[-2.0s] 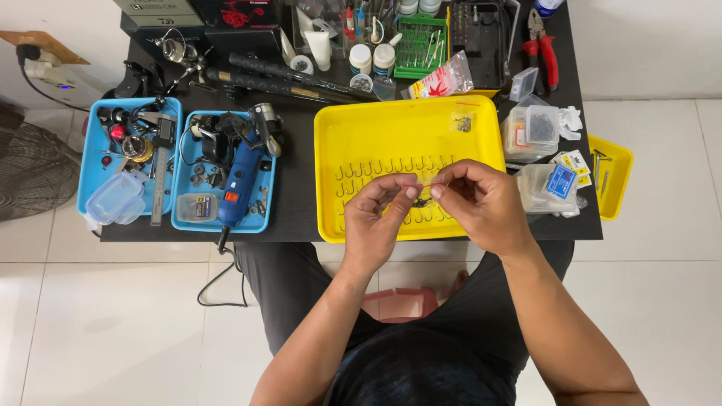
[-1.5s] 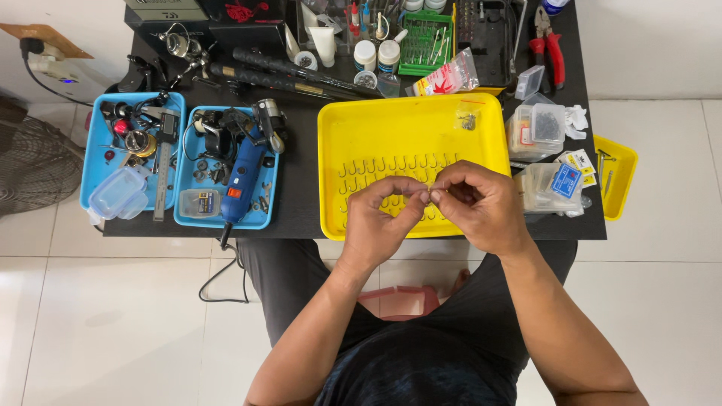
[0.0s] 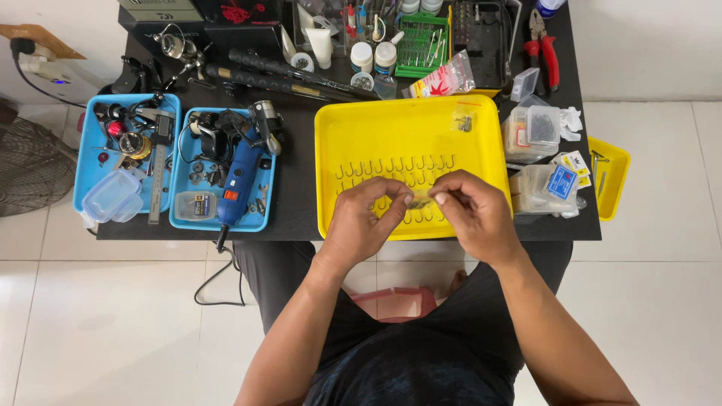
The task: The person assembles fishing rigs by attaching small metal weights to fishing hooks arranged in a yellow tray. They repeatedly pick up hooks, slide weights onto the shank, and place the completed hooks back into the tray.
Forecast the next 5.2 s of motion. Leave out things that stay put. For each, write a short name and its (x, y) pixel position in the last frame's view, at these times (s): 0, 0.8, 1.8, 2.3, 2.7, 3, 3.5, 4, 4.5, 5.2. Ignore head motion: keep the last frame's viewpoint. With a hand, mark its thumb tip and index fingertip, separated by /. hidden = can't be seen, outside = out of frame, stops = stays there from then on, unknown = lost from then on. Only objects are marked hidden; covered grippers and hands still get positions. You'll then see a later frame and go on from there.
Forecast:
small clear zip bag of hooks: (421, 200) (435, 141) (439, 123) stops
small clear zip bag: hidden hidden hidden hidden hidden hidden hidden hidden (403, 106) (422, 200)
left hand: (405, 199)/(409, 196) (378, 199)/(378, 187) (382, 216)/(384, 206) (386, 217)/(386, 208) (388, 219)/(386, 209) (386, 220)/(387, 213) (374, 221)/(377, 215) (382, 201)/(382, 194) (376, 170)/(388, 167) (410, 202)/(414, 199)
right hand: (437, 197)/(430, 195) (440, 135)/(438, 132) (452, 116)/(458, 96) (442, 125)/(437, 122) (458, 65)/(476, 51) (397, 80)/(399, 86) (409, 85)/(415, 86) (404, 92)/(408, 96) (417, 94)/(416, 94) (432, 206)/(433, 189)

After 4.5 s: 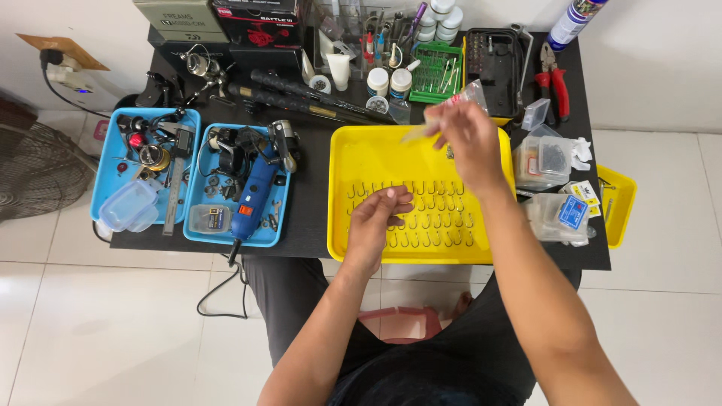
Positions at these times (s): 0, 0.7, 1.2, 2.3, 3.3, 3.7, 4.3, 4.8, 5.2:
small clear zip bag: (422, 132) (438, 225) (433, 217) (427, 239) (424, 229) (428, 238) (424, 248) (421, 255) (430, 254)
left hand: (393, 193)/(404, 189) (427, 226)/(430, 222) (429, 244)/(419, 237) (433, 245)/(428, 239) (424, 240)/(423, 240) (424, 244)/(418, 246) (427, 267)/(427, 232) (438, 268)/(434, 239) (439, 268)/(434, 238)
right hand: (437, 121)/(435, 121) (449, 230)/(449, 214) (436, 242)/(441, 235) (428, 248)/(429, 239) (433, 240)/(434, 235) (431, 245)/(442, 256) (432, 243)/(441, 262) (430, 246)/(439, 260) (433, 257)/(430, 258)

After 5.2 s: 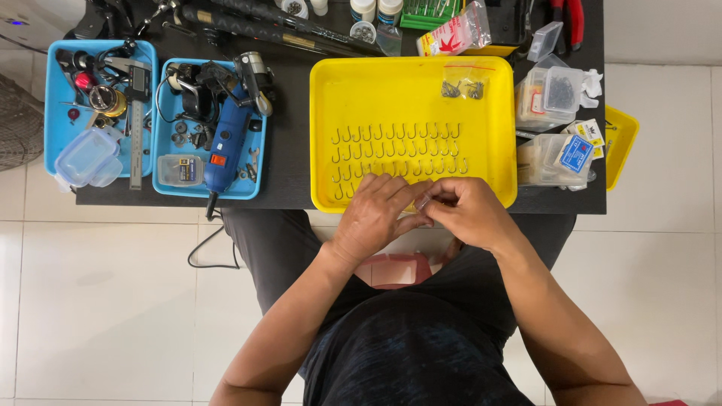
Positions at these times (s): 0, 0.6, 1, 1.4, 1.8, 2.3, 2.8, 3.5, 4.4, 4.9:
small clear zip bag: (420, 204) (422, 199) (422, 184) (423, 183) (420, 176) (420, 185) (426, 189) (418, 173) stops
metal fishing hook: (455, 130) (455, 130) (455, 130) (455, 130) (455, 130) (455, 130) (455, 130) (459, 128) (435, 167) hidden
left hand: (429, 218)/(425, 187) (435, 223)/(430, 185) (421, 197)/(415, 183) (423, 189)/(412, 189) (420, 186)/(411, 193) (420, 206)/(413, 179) (434, 197)/(432, 171) (424, 190)/(416, 159) (436, 193)/(425, 162) (430, 192)/(419, 162)
right hand: (423, 208)/(420, 208) (417, 193)/(416, 196) (425, 183)/(425, 180) (423, 182)/(425, 176) (424, 187)/(425, 181) (436, 189)/(442, 174) (436, 187)/(445, 176) (463, 118)/(462, 123) (443, 158)/(435, 161) (459, 131)/(456, 132)

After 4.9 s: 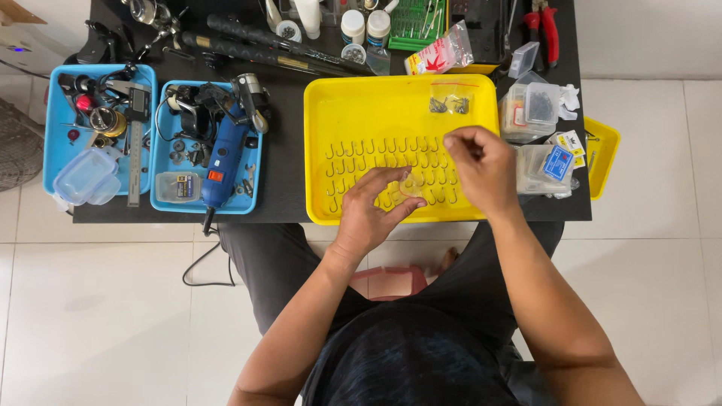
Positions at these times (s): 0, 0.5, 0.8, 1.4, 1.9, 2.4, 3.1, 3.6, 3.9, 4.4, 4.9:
small clear zip bag: (410, 186) (402, 187) (402, 184) (406, 193) (393, 200) (394, 193) (400, 197) (391, 199) (397, 197) (404, 196) (391, 202)
metal fishing hook: (434, 144) (431, 142) (429, 138) (413, 184) hidden hidden hidden hidden hidden hidden hidden
metal fishing hook: (413, 144) (413, 144) (413, 144) (413, 144) (413, 144) (413, 144) (413, 144) (410, 143) (413, 156) (405, 184) hidden
left hand: (419, 201)/(408, 173) (412, 202)/(398, 174) (413, 201)/(399, 172) (420, 207)/(408, 177) (406, 214)/(392, 187) (408, 207)/(392, 179) (412, 211)/(399, 183) (404, 213)/(391, 185) (408, 207)/(394, 180) (416, 207)/(404, 180) (406, 215)/(392, 187)
right hand: (445, 143)/(443, 144) (433, 134)/(435, 147) (430, 130)/(430, 133) (419, 180)/(415, 181) (433, 135)/(433, 140) (418, 132)/(419, 134) (431, 142)/(427, 141) (415, 137)/(418, 144) (418, 143)/(413, 143) (411, 182)/(408, 181) (406, 135)/(409, 142)

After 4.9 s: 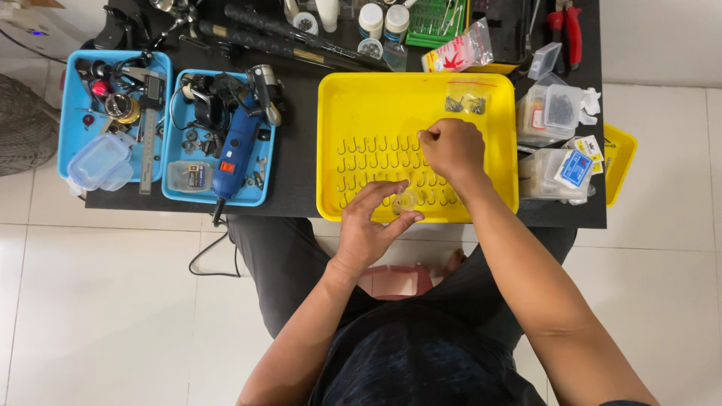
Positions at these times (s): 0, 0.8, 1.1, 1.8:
metal fishing hook: (419, 141) (416, 183) hidden hidden
right hand: (422, 134)/(424, 141) (426, 179)/(421, 180) (431, 165)/(429, 166) (408, 137)/(410, 149)

